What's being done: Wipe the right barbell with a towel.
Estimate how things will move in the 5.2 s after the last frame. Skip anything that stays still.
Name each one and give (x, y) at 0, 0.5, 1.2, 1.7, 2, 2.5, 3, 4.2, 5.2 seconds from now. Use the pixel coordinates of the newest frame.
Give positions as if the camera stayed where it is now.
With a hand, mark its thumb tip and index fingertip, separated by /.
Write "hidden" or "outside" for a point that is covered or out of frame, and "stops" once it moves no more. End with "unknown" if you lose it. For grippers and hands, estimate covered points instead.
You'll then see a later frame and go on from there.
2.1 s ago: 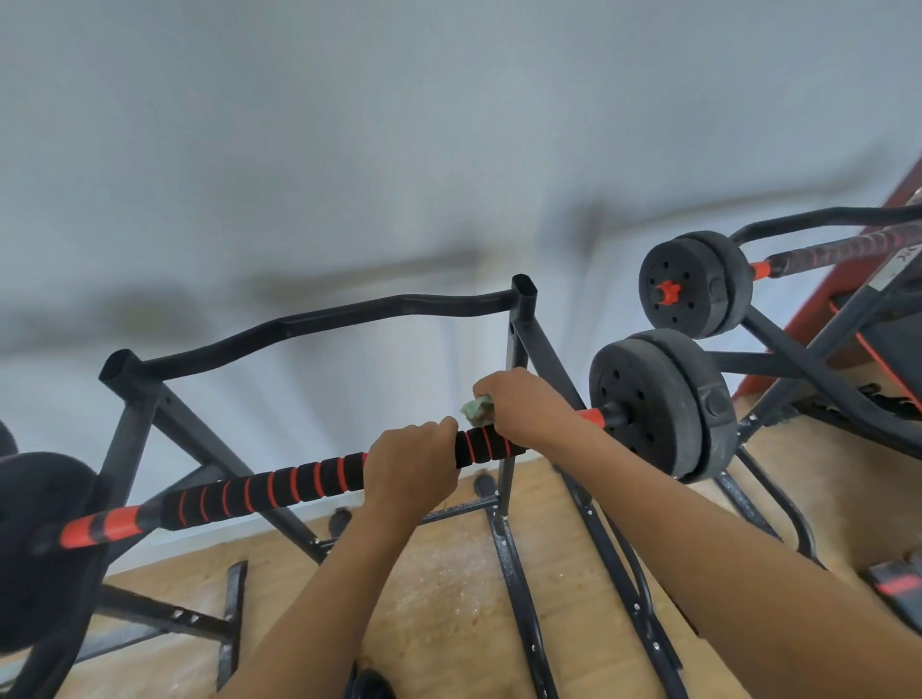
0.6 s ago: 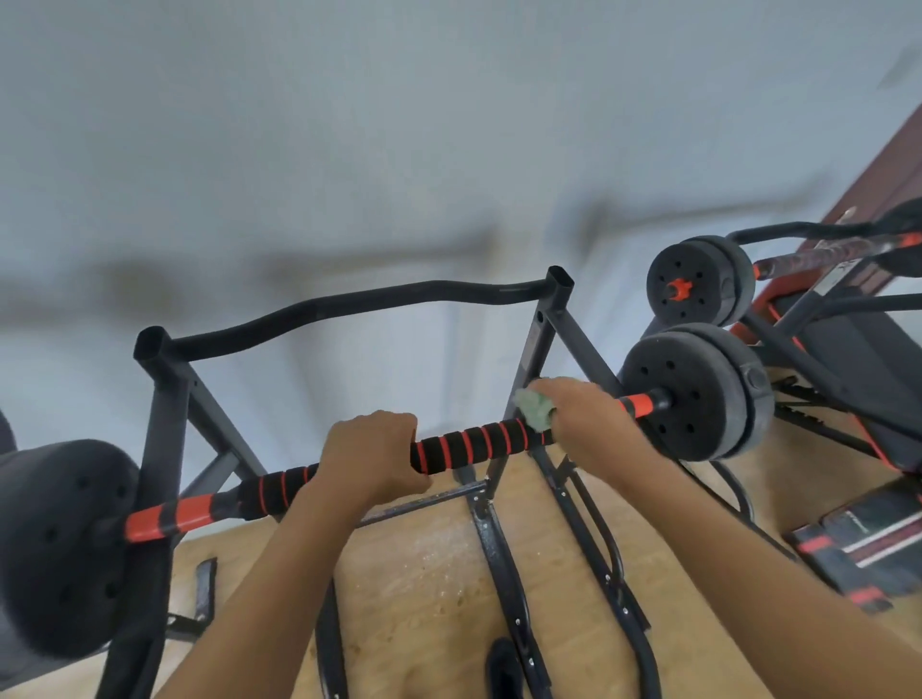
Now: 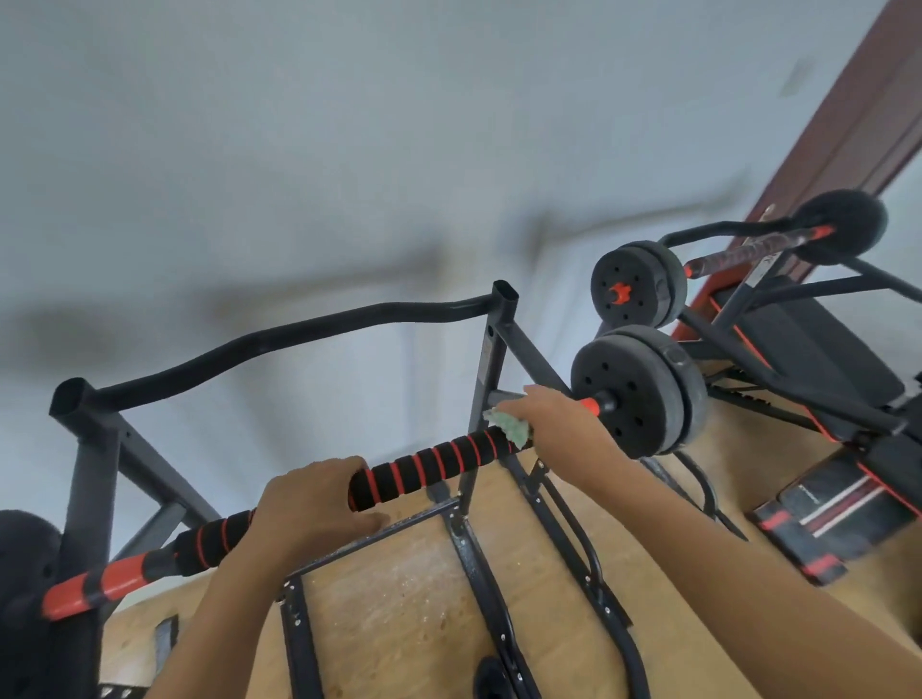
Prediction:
small green towel: (509, 427) (556, 405) (557, 406) (549, 426) (579, 425) hidden hidden (582, 479) hidden
barbell with black and red foam grip: (382, 483) (391, 477) (404, 479) (415, 490) (418, 503) (431, 515) (417, 537) (399, 546) (374, 487)
left hand: (392, 511)/(365, 486) (500, 448)/(486, 425) (499, 458)/(487, 435) (510, 481)/(495, 437) (505, 509)/(506, 442) (489, 501)/(480, 486) (480, 548)/(475, 501) (441, 575)/(447, 508) (267, 516)/(244, 514)
right hand: (527, 430)/(501, 432) (560, 421)/(543, 401) (578, 419)/(559, 406) (579, 438)/(550, 413) (588, 445)/(578, 414) (602, 454)/(603, 420) (620, 470)/(611, 444) (591, 474)/(572, 465) (295, 488)/(298, 482)

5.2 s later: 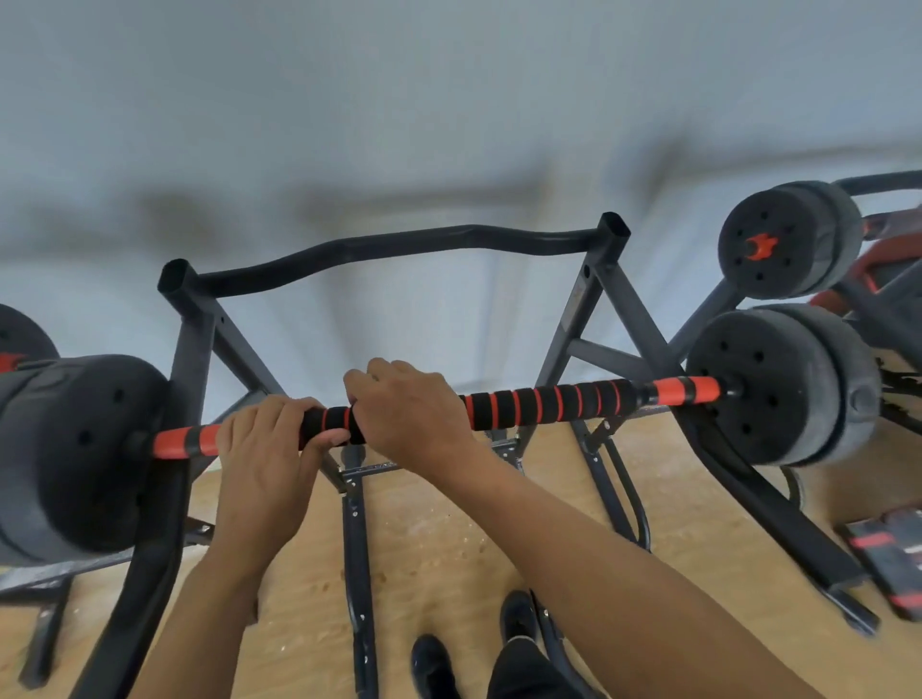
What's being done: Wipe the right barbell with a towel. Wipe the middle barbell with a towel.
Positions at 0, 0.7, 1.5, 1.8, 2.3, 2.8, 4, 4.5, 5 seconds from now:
small green towel: hidden hidden (531, 289) (563, 326) (532, 318) (467, 290) outside outside outside
barbell with black and red foam grip: (439, 415) (415, 322) (436, 312) (431, 312) (420, 300) (425, 303) (436, 304) stops
left hand: (334, 421)/(314, 414) (334, 327)/(316, 348) (455, 323)/(412, 325) (457, 323)/(415, 322) (448, 312)/(407, 306) (419, 321)/(412, 291) (853, 458)/(854, 379) outside outside
right hand: (363, 400)/(367, 394) (548, 288)/(521, 271) (530, 288)/(534, 278) (557, 329)/(559, 322) (528, 320)/(533, 309) (474, 299)/(467, 275) outside outside outside

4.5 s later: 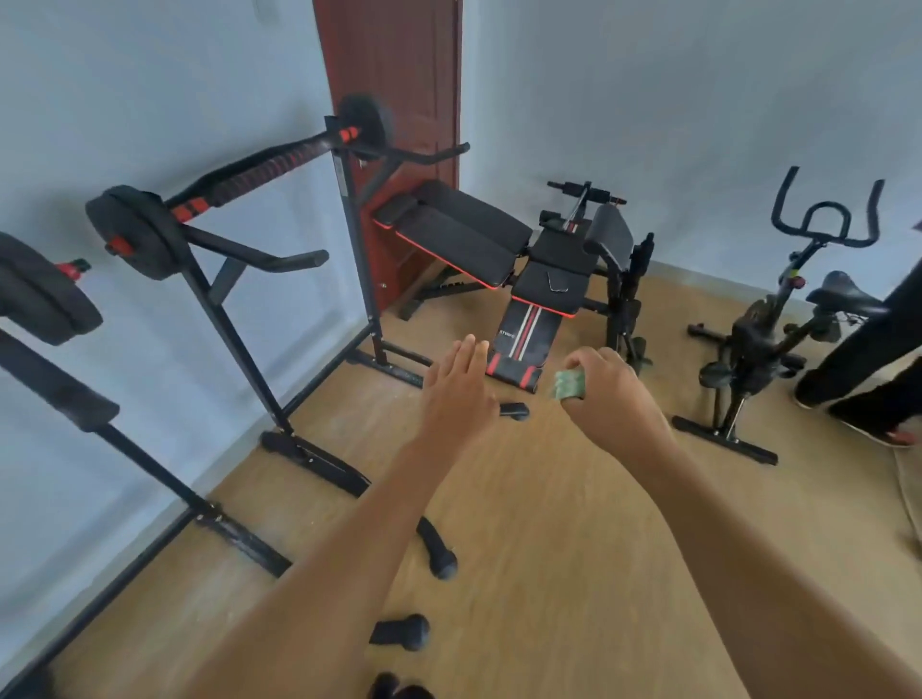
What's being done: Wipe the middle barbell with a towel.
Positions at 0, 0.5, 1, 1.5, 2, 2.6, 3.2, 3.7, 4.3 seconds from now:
small green towel: (568, 383) (511, 284) (419, 200) (307, 190) (256, 188) (195, 182) (215, 188) (196, 205) (204, 218)
barbell with plastic-wrapped black and red grip: (271, 169) (271, 169) (271, 169) (271, 169) (271, 169) (278, 166) (286, 185) (289, 177) (292, 177)
left hand: (489, 388)/(480, 335) (469, 316)/(452, 282) (407, 233)/(402, 225) (292, 198)/(295, 196) (253, 182)/(248, 191) (200, 179)/(193, 185) (221, 188)/(217, 186) (209, 213)/(197, 202) (207, 220)/(191, 215)
right hand: (571, 391)/(568, 369) (520, 285)/(514, 279) (421, 203)/(423, 195) (311, 175)/(306, 176) (246, 174)/(246, 179) (222, 158)/(216, 154) (252, 191)/(248, 187) (269, 190)/(257, 178) (273, 190)/(273, 187)

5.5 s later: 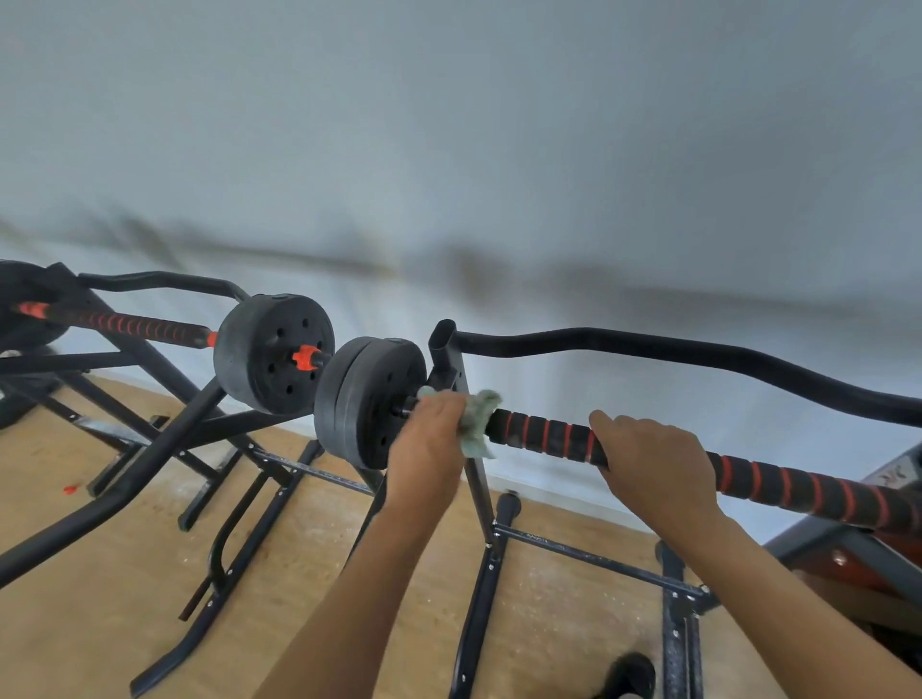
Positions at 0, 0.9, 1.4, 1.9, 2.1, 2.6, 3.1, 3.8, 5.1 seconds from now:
small green towel: (475, 419) (483, 481) (485, 447) (501, 478) (515, 500) (528, 385) (528, 398) (521, 392) (532, 415)
barbell with plastic-wrapped black and red grip: (691, 467) (697, 454) (697, 452) (674, 455) (674, 455) (663, 451) (649, 434) stops
left hand: (456, 424)/(468, 410) (465, 470)/(482, 473) (466, 438)/(482, 434) (497, 466)/(508, 460) (494, 458)/(507, 452) (523, 450)/(506, 404) (525, 438)/(498, 407) (524, 423)/(497, 402) (519, 427)/(487, 410)
right hand: (592, 459)/(601, 431) (602, 459)/(602, 448) (599, 458)/(596, 445) (516, 462)/(519, 420) (511, 463)/(503, 457) (524, 384)/(523, 370) (524, 394)/(523, 396) (520, 389)/(528, 400) (529, 425)/(527, 409)

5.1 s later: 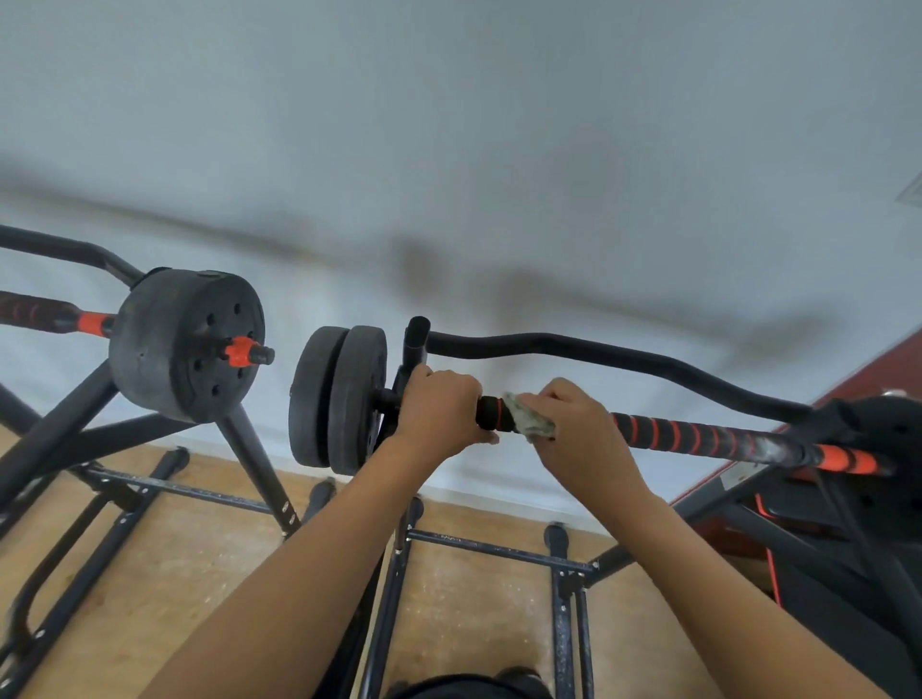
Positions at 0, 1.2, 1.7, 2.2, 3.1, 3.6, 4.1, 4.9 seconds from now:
small green towel: (527, 417) (523, 450) (535, 407) (518, 375) (508, 395) (515, 464) (526, 391) (530, 401)
left hand: (497, 429)/(466, 413) (487, 422)/(471, 406) (473, 423)/(472, 413) (488, 405)/(474, 402) (471, 394)/(476, 402) (486, 418)/(479, 402) (483, 402)/(473, 400) (492, 404)/(478, 411)
right hand: (526, 427)/(520, 411) (534, 455)/(499, 424) (527, 426)/(498, 390) (532, 373)/(516, 377) (526, 398)/(508, 394) (532, 468)/(507, 441) (521, 375)/(531, 383) (519, 389)/(533, 393)

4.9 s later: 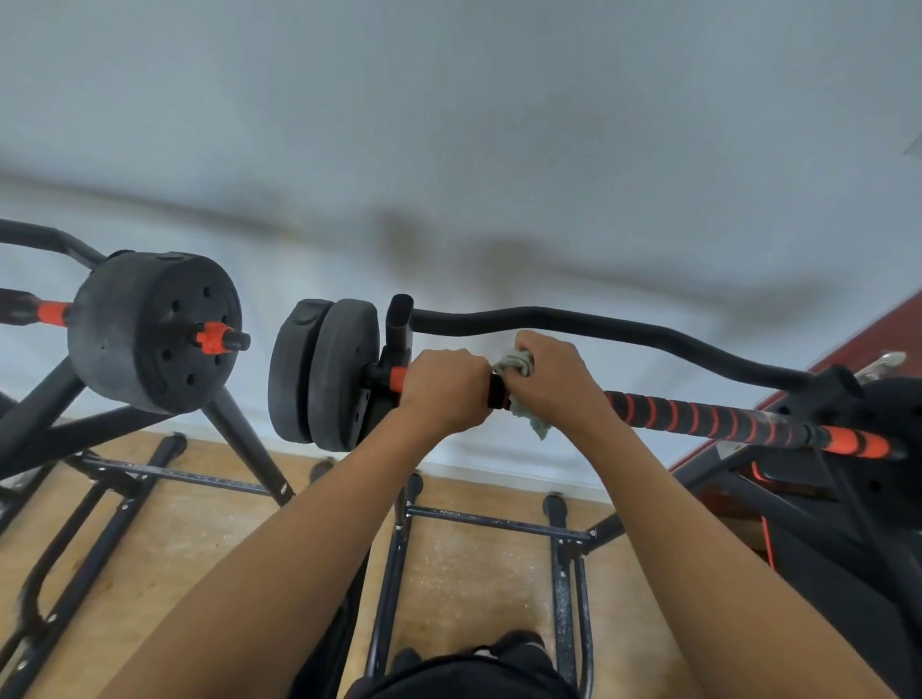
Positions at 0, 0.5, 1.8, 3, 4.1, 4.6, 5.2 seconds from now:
small green towel: (519, 379) (527, 403) (521, 414) (510, 425) (561, 411) (529, 447) (529, 424)
barbell with plastic-wrapped black and red grip: (605, 406) (613, 427) (616, 433) (612, 461) (621, 485) (623, 471) (629, 462)
left hand: (480, 383)/(466, 391) (496, 429)/(470, 414) (495, 429)/(477, 403) (482, 439)/(473, 424) (494, 471)/(492, 450) (504, 480)/(483, 454) (492, 440)/(484, 428)
right hand: (507, 367)/(521, 371) (509, 388)/(529, 394) (506, 387)/(521, 394) (497, 390)/(507, 400) (539, 417)/(558, 421) (531, 450)/(522, 427) (539, 426)/(539, 441)

